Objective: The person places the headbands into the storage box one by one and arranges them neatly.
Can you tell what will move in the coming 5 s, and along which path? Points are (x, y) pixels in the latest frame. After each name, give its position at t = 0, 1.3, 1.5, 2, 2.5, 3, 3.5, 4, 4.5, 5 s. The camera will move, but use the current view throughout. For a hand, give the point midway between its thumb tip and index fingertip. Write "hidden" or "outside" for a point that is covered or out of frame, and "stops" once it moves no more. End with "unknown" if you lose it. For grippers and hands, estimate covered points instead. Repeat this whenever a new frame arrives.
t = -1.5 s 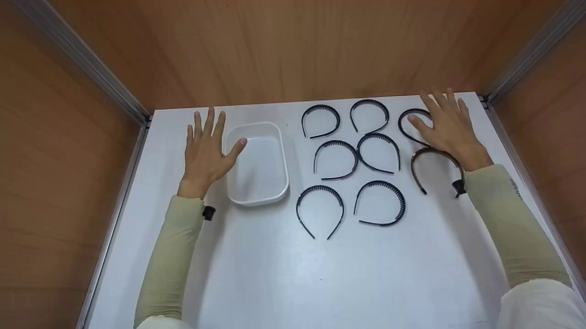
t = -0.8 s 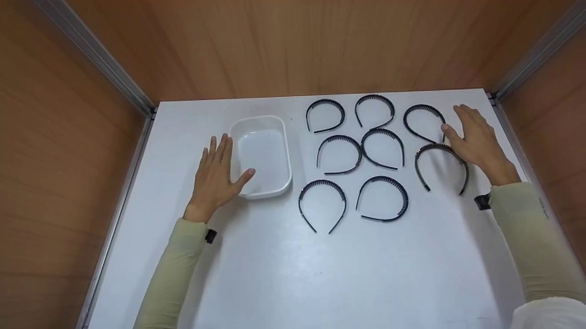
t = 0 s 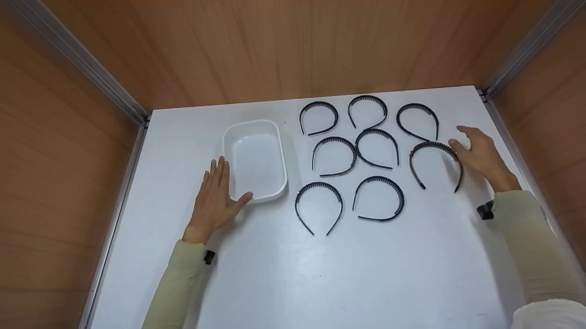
black toothed headband: (436, 164) (436, 165) (435, 165) (436, 165) (434, 160) (429, 157) (422, 155) (408, 153) (386, 149) (370, 148)
right hand: (450, 132) (449, 151) (450, 152) (452, 152) (451, 149) (447, 146) (439, 144) (426, 140) (403, 137) (386, 136)

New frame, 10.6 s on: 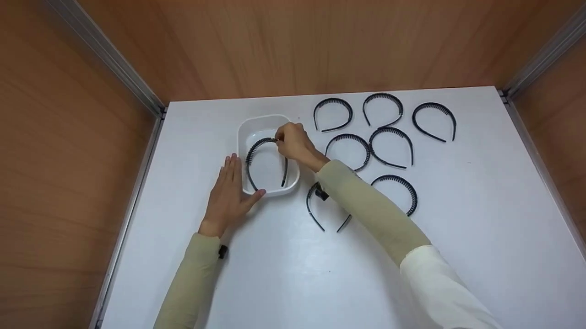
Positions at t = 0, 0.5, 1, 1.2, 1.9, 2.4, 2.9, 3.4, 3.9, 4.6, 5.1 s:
right hand: (272, 141) (273, 137) (274, 135) (274, 134) (283, 131) (308, 130) (334, 135) (371, 149) (388, 159) (404, 178) (405, 187)

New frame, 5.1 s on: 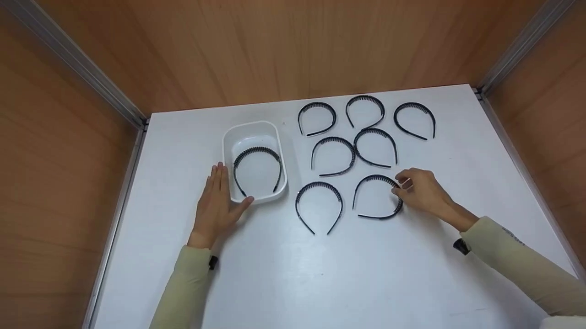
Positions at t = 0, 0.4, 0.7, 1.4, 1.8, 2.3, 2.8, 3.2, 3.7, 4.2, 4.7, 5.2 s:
black toothed headband: (378, 196) (378, 196) (378, 197) (383, 202) (384, 202) (383, 203) (378, 198) (373, 191) (369, 181) (348, 174) (324, 167) (303, 156)
right hand: (391, 186) (393, 194) (395, 197) (396, 195) (396, 193) (395, 190) (389, 183) (385, 175) (381, 163) (359, 156) (335, 148) (313, 136)

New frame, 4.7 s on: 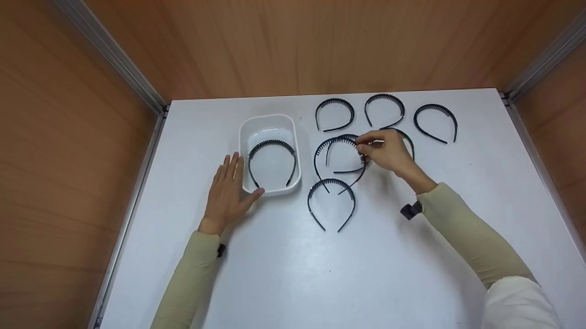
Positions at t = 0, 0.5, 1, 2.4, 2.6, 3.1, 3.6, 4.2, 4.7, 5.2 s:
black toothed headband: (340, 164) (319, 151) (304, 144) (278, 143) (275, 144) (270, 153) (270, 158) (269, 161) (269, 161) (272, 165)
right hand: (352, 145) (331, 133) (315, 126) (284, 120) (280, 122) (273, 130) (273, 135) (271, 140) (270, 139) (273, 134)

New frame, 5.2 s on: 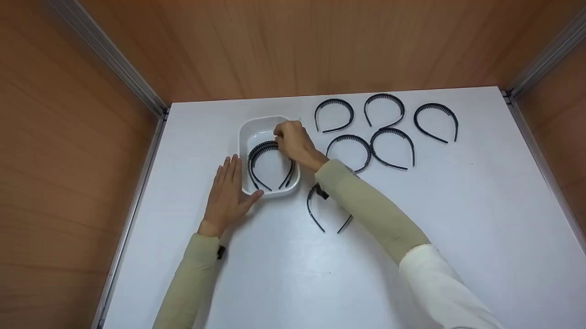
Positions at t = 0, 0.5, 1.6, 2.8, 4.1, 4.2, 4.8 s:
right hand: (271, 136) (278, 131) (305, 138) (336, 167) (344, 190) stops

